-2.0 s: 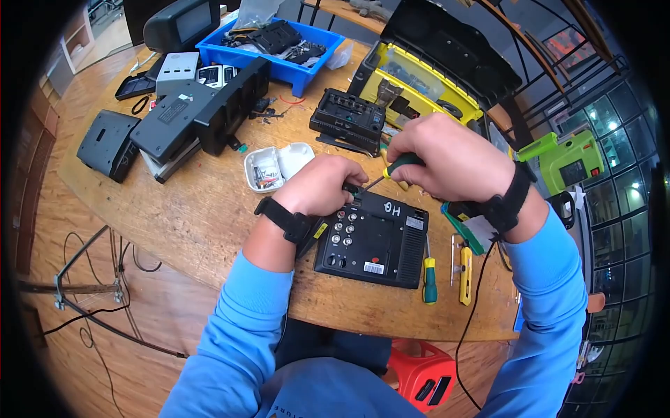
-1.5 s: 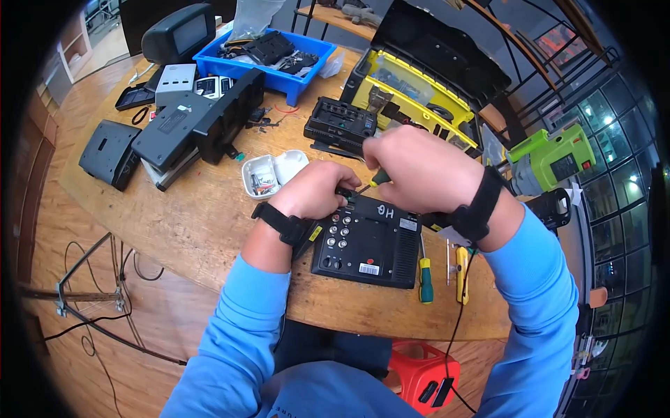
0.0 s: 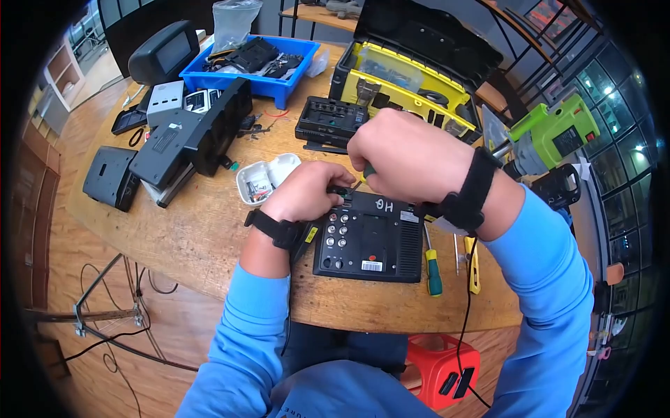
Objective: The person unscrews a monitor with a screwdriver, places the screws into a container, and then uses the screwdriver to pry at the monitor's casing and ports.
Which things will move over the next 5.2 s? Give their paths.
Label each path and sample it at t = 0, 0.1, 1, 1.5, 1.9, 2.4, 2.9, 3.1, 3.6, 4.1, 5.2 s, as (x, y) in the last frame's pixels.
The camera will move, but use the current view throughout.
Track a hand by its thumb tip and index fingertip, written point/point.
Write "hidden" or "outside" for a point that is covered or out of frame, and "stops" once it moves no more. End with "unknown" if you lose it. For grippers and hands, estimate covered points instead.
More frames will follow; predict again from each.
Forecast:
green and yellow screwdriver: (366, 172) (363, 170) (360, 183) (449, 163) (445, 163) (450, 166) (442, 168) (441, 169) (442, 169) (437, 162) (408, 162)
left hand: (338, 202)/(350, 182) (337, 202)/(350, 182) (333, 201)/(348, 181) (293, 151)/(298, 131) (271, 174)/(272, 164) (280, 188)/(276, 181) (289, 190)/(290, 184) (288, 188)/(290, 185) (287, 167)/(288, 161) (333, 131)/(341, 120) (326, 136)/(329, 122)
right hand: (381, 171)/(373, 164) (376, 168)/(367, 162) (374, 165)/(380, 160) (455, 169)/(457, 164) (452, 170)/(454, 164) (458, 173)/(462, 161) (450, 175)/(454, 164) (450, 176)/(453, 165) (451, 173)/(453, 163) (444, 170)/(448, 160) (413, 171)/(421, 160)

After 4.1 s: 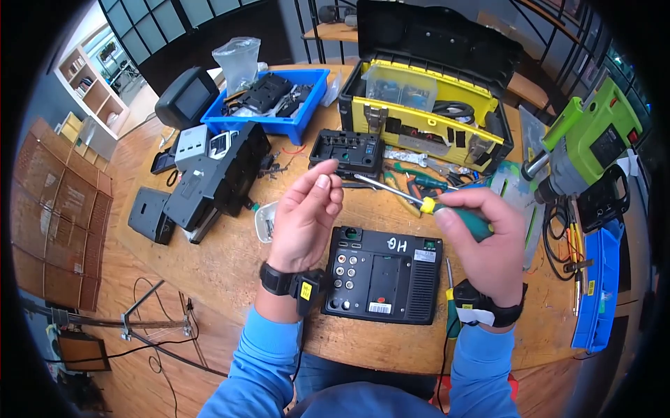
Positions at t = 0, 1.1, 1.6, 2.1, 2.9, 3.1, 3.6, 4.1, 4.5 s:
green and yellow screwdriver: (430, 206) (394, 209) (390, 208) (382, 210) (399, 219) (399, 227) (391, 230) (374, 227) (355, 210)
small screw: hidden (333, 183) (327, 181) (323, 180) (331, 210) (340, 223) (347, 230) hidden hidden
left hand: (321, 178)/(332, 162) (317, 183)/(322, 166) (312, 183)/(316, 165) (311, 181)/(314, 163) (322, 213)/(327, 202) (332, 226)/(337, 218) (340, 233)/(342, 228) (336, 231)/(339, 213) (337, 234)/(337, 219)
right hand: (437, 215)/(444, 201) (401, 219)/(408, 206) (398, 217)/(404, 206) (393, 217)/(394, 212) (408, 225)/(426, 210) (408, 233)/(426, 216) (394, 236)/(409, 220) (373, 238)/(382, 215) (350, 221)/(354, 194)

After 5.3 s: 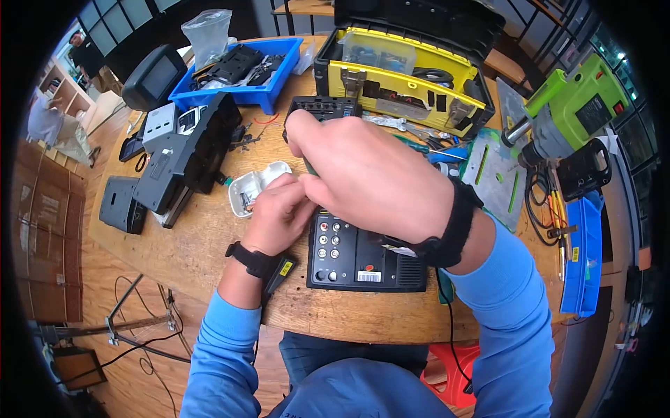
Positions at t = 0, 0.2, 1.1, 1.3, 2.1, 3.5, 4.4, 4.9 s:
left hand: (316, 201)/(317, 195) (316, 201)/(315, 195) (328, 221)/(323, 188) stops

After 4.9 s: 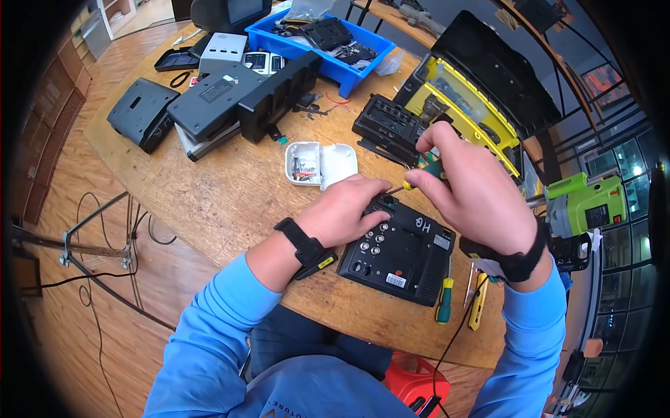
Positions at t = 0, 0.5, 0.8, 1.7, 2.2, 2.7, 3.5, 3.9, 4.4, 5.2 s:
right hand: (416, 181)/(426, 146) (416, 179)/(426, 145) (418, 177)/(428, 148) (421, 184)/(427, 162) (408, 182)/(420, 167) (420, 182)/(431, 168) (415, 184)/(427, 170) (410, 194)/(420, 174) (411, 182)/(428, 175) (426, 182)/(432, 160)

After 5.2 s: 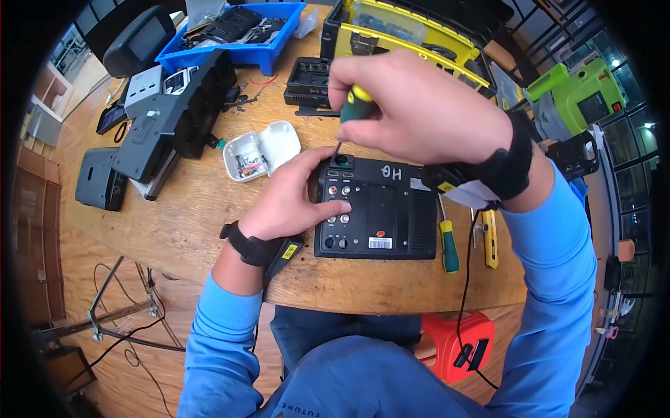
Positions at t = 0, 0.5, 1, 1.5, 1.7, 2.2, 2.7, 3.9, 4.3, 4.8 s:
green and yellow screwdriver: (352, 114) (347, 117) (332, 119) (335, 114) (343, 114) (336, 116) (339, 116) (350, 126) (349, 132) (367, 122)
right hand: (353, 127)/(350, 100) (340, 127)/(342, 96) (334, 126)/(323, 99) (320, 120)/(336, 95) (329, 122)/(344, 95) (337, 118)/(339, 94) (325, 125)/(341, 95) (354, 138)/(361, 114) (356, 136)/(357, 115) (345, 135)/(360, 94)

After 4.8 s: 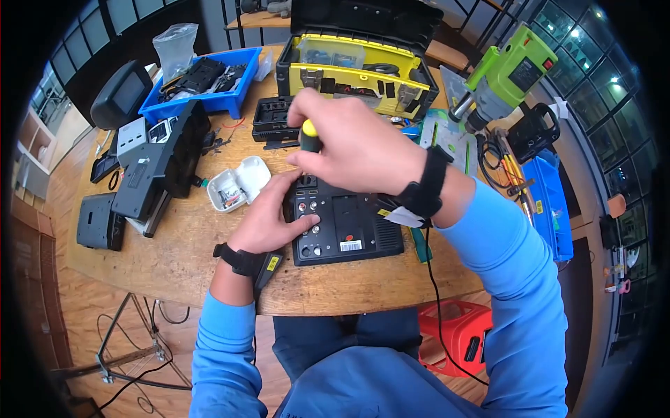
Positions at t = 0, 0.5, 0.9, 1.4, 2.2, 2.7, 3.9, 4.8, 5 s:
green and yellow screwdriver: (309, 142) (378, 151) (414, 169) (459, 208) (439, 226) (434, 226) (459, 218) (413, 232) (414, 232)
left hand: (314, 221)/(300, 173) (313, 221)/(300, 171) (312, 221)/(299, 170) (311, 221)/(301, 169) (312, 221)/(299, 171) (310, 220)/(299, 171) (337, 258)/(337, 215) (369, 255)/(371, 241) (369, 255)/(371, 239)
right hand: (294, 155)/(300, 122) (365, 155)/(378, 127) (418, 164)/(429, 139) (481, 208)/(484, 200) (440, 242)/(451, 236) (434, 245)/(439, 242) (472, 240)/(481, 215) (415, 236)/(429, 200) (417, 237)/(430, 200)

